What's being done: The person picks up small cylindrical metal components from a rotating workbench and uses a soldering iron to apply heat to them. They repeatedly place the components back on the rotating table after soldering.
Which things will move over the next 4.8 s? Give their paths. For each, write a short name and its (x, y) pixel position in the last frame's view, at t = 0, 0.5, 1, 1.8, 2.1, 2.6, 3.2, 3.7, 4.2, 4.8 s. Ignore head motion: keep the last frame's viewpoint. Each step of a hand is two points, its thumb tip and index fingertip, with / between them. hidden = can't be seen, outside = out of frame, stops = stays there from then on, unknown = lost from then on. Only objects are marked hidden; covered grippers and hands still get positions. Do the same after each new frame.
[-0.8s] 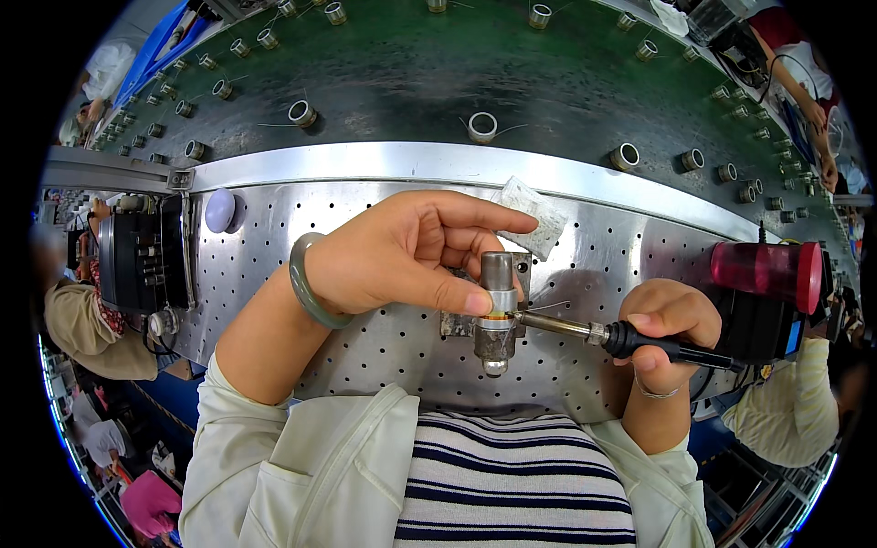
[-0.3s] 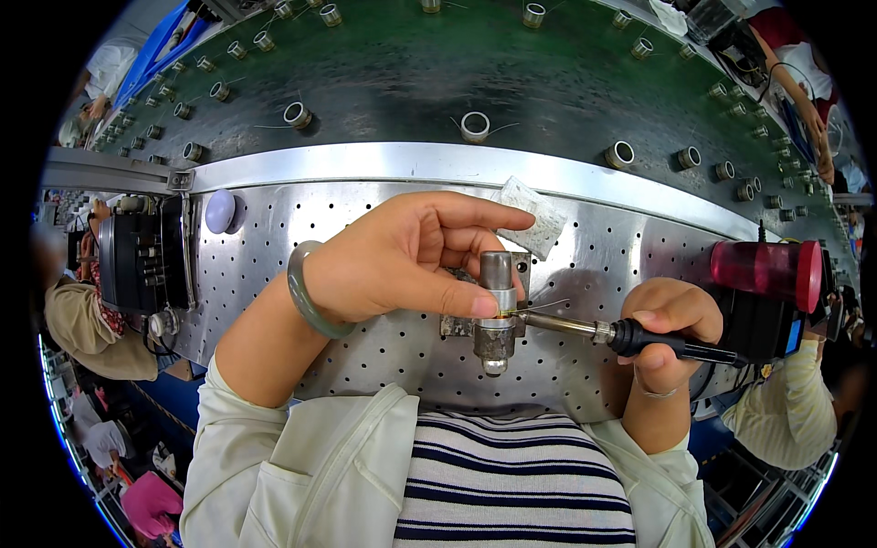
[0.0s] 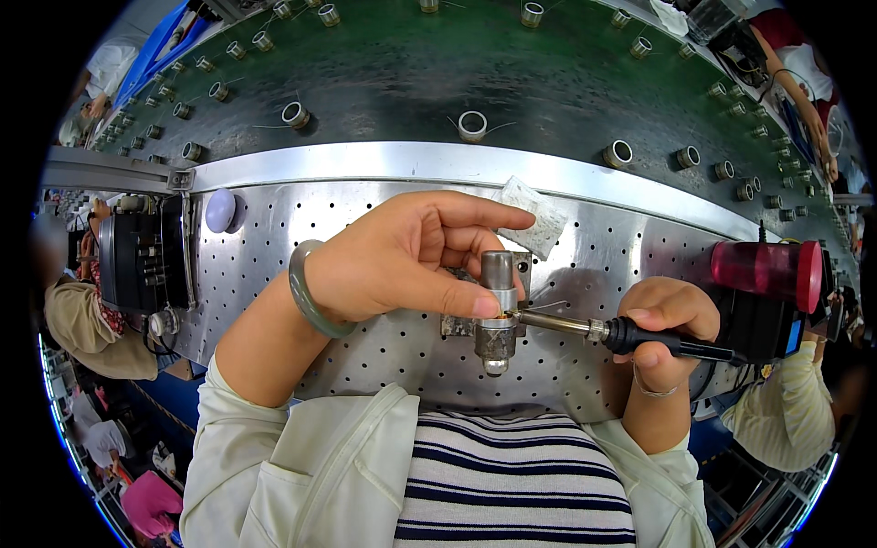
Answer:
soldering iron: (619, 336) (619, 336) (621, 333) (647, 300) (620, 305) (618, 318) (644, 300) (615, 340) stops
small cylindrical metal component: (500, 304) (502, 304) (505, 303) (245, 85) (228, 90) stops
small cylindrical metal component: (687, 158) (687, 158) (687, 158) (687, 158) (687, 158) (699, 140) (497, 290) (493, 309) stops
left hand: (490, 318)/(528, 224) (493, 317)/(526, 223) (498, 313)/(532, 220) (254, 84)/(241, 69) (452, 48)/(462, 13) (656, 157)/(671, 140) (475, 291)/(509, 267) (473, 320)/(496, 272) (473, 329)/(476, 305) (473, 331)/(480, 305)
right hand: (624, 354)/(639, 318) (623, 353)/(637, 319) (629, 351)/(642, 318) (669, 307)/(666, 288) (626, 314)/(638, 297) (614, 327)/(641, 313) (662, 302)/(664, 290) (626, 354)/(637, 325) (617, 362)/(631, 325) (615, 361)/(630, 323)

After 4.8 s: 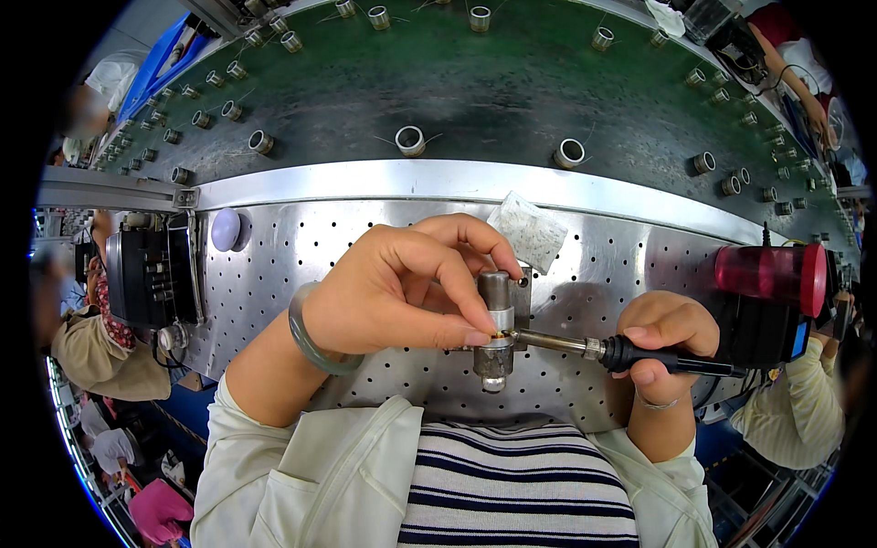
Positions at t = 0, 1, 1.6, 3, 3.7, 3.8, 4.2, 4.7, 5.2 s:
soldering iron: (615, 353) (637, 348) (625, 342) (633, 347) (650, 331) (652, 327) (628, 265) (627, 234) (594, 216)
small cylindrical metal component: (499, 323) (498, 324) (503, 324) (519, 322) (524, 321) (525, 323) (620, 263) hidden hidden
left hand: (479, 347)/(485, 322) (491, 334)/(528, 233) (493, 335)/(526, 240) (512, 339)/(540, 233) (517, 335)/(544, 234) (516, 332)/(544, 234) (573, 283)/(591, 164) (754, 397)/(761, 393) (761, 358)/(761, 349)
right hand: (619, 373)/(634, 335) (647, 364)/(659, 332) (637, 356)/(646, 327) (641, 365)/(654, 329) (671, 341)/(671, 314) (674, 334)/(673, 311) (630, 260)/(631, 263) (599, 223)/(593, 233) (586, 207)/(589, 215)

